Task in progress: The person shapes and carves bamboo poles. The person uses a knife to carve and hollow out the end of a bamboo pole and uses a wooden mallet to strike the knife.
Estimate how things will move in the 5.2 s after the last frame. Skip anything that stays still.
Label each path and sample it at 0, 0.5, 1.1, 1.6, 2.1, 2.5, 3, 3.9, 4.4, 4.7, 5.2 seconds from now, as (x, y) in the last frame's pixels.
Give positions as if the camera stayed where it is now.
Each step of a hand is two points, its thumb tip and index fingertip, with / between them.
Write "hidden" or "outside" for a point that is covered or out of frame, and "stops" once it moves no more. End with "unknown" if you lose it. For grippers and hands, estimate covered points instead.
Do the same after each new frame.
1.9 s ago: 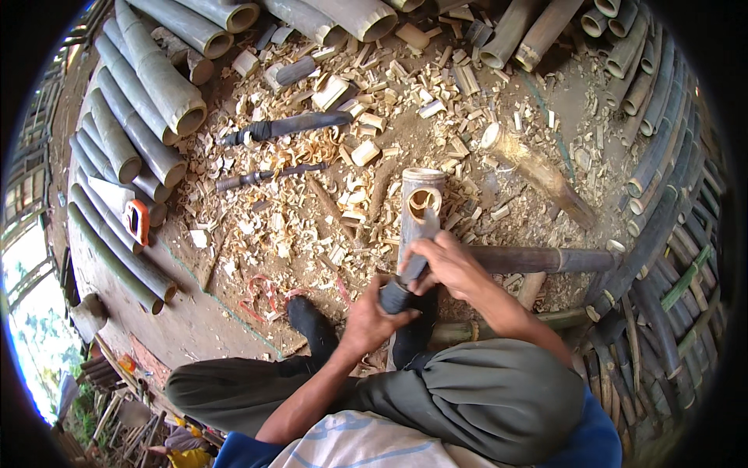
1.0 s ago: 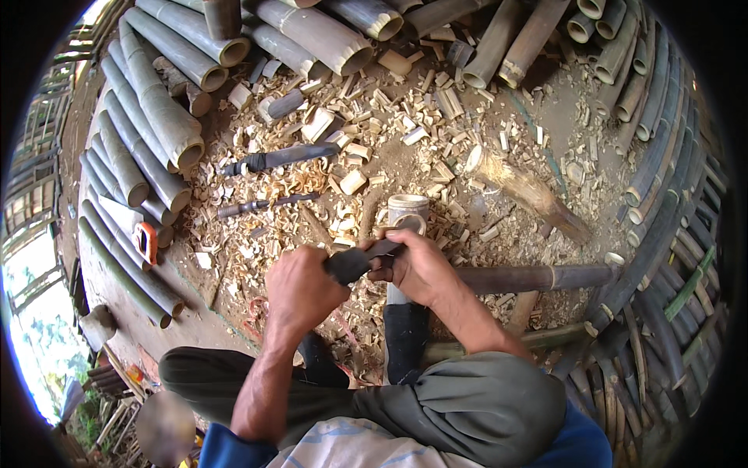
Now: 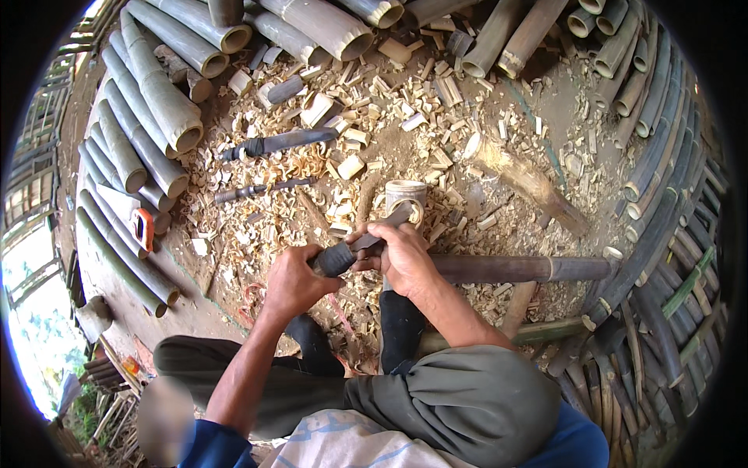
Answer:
curved knife with black-wrapped wooden handle: (337, 259) (387, 287) (482, 211) (481, 258) (471, 214) (479, 205) (474, 223) (475, 259) (381, 298) (349, 233) (400, 301)
left hand: (331, 275)/(320, 257) (369, 336)/(359, 320) (469, 215)/(505, 176) (469, 250)/(511, 224) (454, 229)/(477, 170) (465, 220)/(499, 173) (476, 225)/(462, 160) (468, 273)/(485, 224) (372, 332)/(362, 282) (318, 228)/(316, 229) (407, 321)/(391, 311)
right hand: (372, 226)/(359, 230) (394, 254)/(377, 256) (468, 208)/(465, 190) (470, 207)/(474, 205) (450, 195)/(455, 196) (467, 199)/(472, 194) (461, 215)/(451, 200) (460, 255)/(459, 224) (410, 260)/(395, 267) (379, 227)/(356, 227) (403, 252)/(405, 273)

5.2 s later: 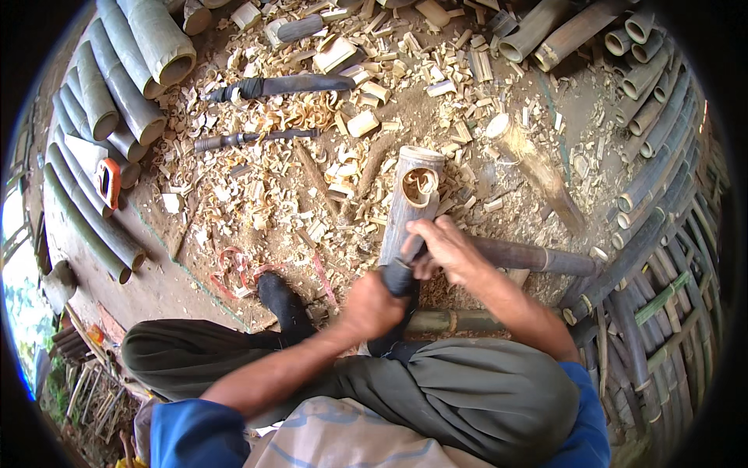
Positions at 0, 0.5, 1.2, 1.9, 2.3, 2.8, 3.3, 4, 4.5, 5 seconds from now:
curved knife with black-wrapped wooden handle: (399, 276) (344, 198) (359, 249) (345, 203) (407, 190) (479, 253) (472, 143) (491, 183) (498, 202) (465, 155)
left hand: (403, 299)/(386, 286) (302, 222)/(303, 198) (362, 271)/(347, 257) (319, 219)/(322, 207) (374, 180)/(369, 180) (477, 268)/(518, 252) (473, 173)/(473, 110) (484, 186)/(528, 133) (487, 200)/(535, 156) (462, 179)/(447, 100)
right hand: (410, 225)/(408, 248) (394, 198)/(365, 200) (388, 207)/(380, 224) (384, 182)/(370, 186) (416, 175)/(401, 175) (448, 230)/(448, 213) (452, 138)/(452, 136) (480, 165)/(487, 153) (488, 175)/(496, 171) (449, 158)/(453, 149)

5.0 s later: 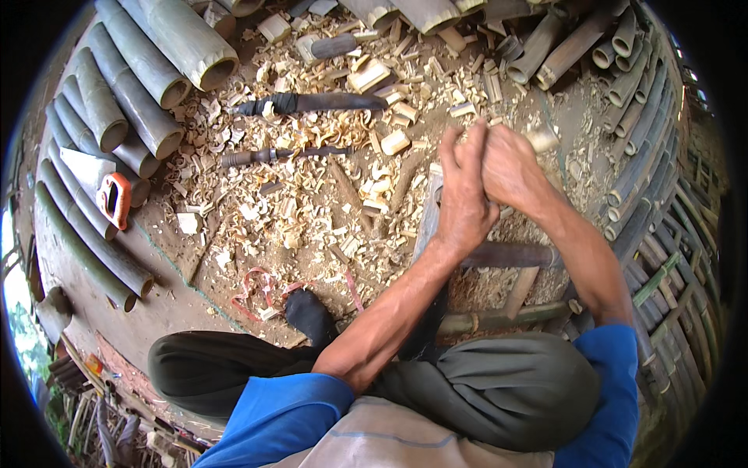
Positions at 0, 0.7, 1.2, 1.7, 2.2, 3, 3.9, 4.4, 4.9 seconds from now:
curved knife with black-wrapped wooden handle: (491, 170) (464, 265) (488, 261) (475, 265) (402, 283) (428, 281) (427, 216) (407, 211) (460, 270)
left hand: (490, 191)/(483, 124) (476, 270)/(507, 238) (489, 270)/(519, 223) (476, 269)/(509, 236) (389, 313)/(381, 272) (420, 307)/(400, 290) (411, 234)/(397, 224) (379, 213)/(380, 196) (467, 298)/(439, 287)
right hand: (472, 172)/(476, 164) (461, 257)/(462, 222) (462, 253)/(462, 233) (455, 235)/(457, 214) (449, 245)/(430, 254) (447, 230)/(433, 245) (449, 197)/(436, 197) (429, 207)/(415, 208) (454, 225)/(450, 245)

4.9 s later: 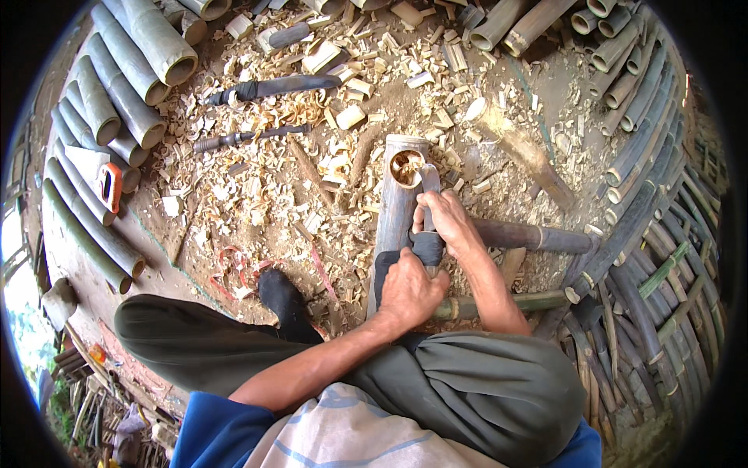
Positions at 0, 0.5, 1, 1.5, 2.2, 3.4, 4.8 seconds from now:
curved knife with black-wrapped wooden handle: (428, 246) (339, 186) (343, 182) (396, 237) (451, 135) (474, 213) (477, 190)
left hand: (435, 276)/(406, 265) (315, 197)/(313, 181) (316, 197)/(319, 180) (373, 273)/(363, 265) (453, 145)/(448, 87) (480, 219)/(496, 155) (482, 198)/(494, 126)
right hand: (420, 198)/(417, 220) (376, 169)/(362, 174) (381, 161)/(364, 166) (403, 205)/(390, 214) (442, 128)/(446, 132) (455, 217)/(455, 190) (473, 197)/(466, 169)

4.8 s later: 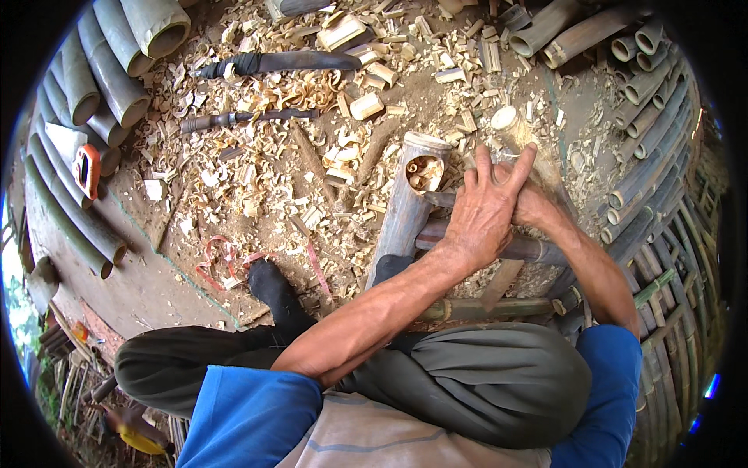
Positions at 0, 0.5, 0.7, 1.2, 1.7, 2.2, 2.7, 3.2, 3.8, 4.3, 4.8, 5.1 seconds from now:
curved knife with black-wrapped wooden handle: (491, 205) (487, 214) (461, 247) (364, 249) (352, 163) (386, 265) (432, 194) (480, 248) (507, 188) (512, 241) (513, 273) (528, 215)
left hand: (496, 215)/(525, 147) (490, 228)/(525, 158) (459, 251)/(511, 191) (341, 273)/(337, 210) (295, 183)/(306, 159) (392, 287)/(370, 265) (372, 185)/(368, 182) (474, 248)/(521, 231) (499, 177)/(544, 146) (481, 173)/(479, 103) (443, 148)/(429, 115) (313, 107)/(315, 107)
right hand: (484, 208)/(481, 178) (470, 220)/(468, 184) (437, 245)/(446, 204) (411, 220)/(397, 221) (395, 172)/(365, 176) (405, 211)/(395, 234) (424, 165)/(411, 167) (462, 212)/(457, 205) (490, 168)/(493, 151) (453, 139)/(455, 125) (498, 265)/(504, 253) (514, 204)/(520, 191)

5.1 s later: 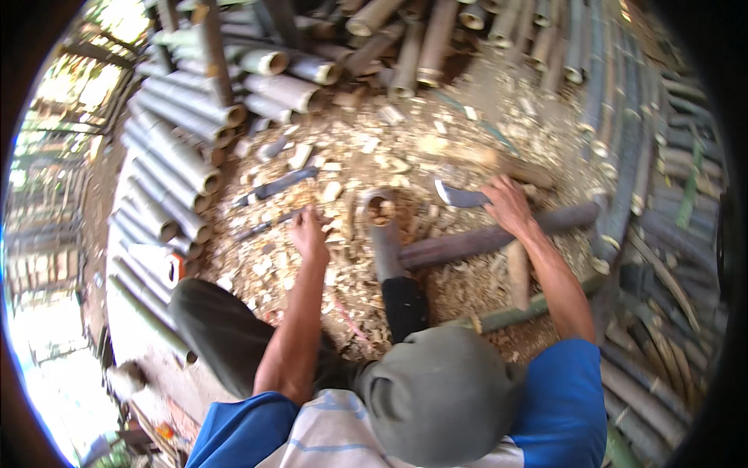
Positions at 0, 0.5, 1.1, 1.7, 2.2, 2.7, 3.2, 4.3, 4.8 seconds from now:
slim metal chisel: (269, 225) (269, 225) (265, 212) (441, 229) (436, 223) (426, 223) (428, 218) (404, 227) (404, 175)
wooden log mallet: (486, 160) (481, 156) (493, 252) (504, 266) (539, 255) (535, 258) (548, 242) (462, 217) (537, 206)
left hand: (307, 205)/(310, 206) (258, 221)/(257, 241) (247, 201)/(244, 209) (473, 245)/(460, 231) (463, 230)/(459, 219) (459, 233)/(446, 226) (458, 225)/(446, 219) (435, 235)/(432, 221) (445, 168)/(431, 175)
right hand: (490, 205)/(488, 190) (513, 179)/(510, 150) (493, 294)/(500, 261) (490, 309)/(493, 279) (519, 292)/(519, 269) (518, 296)/(518, 271) (525, 285)/(536, 254) (451, 272)/(485, 234) (518, 230)/(547, 202)

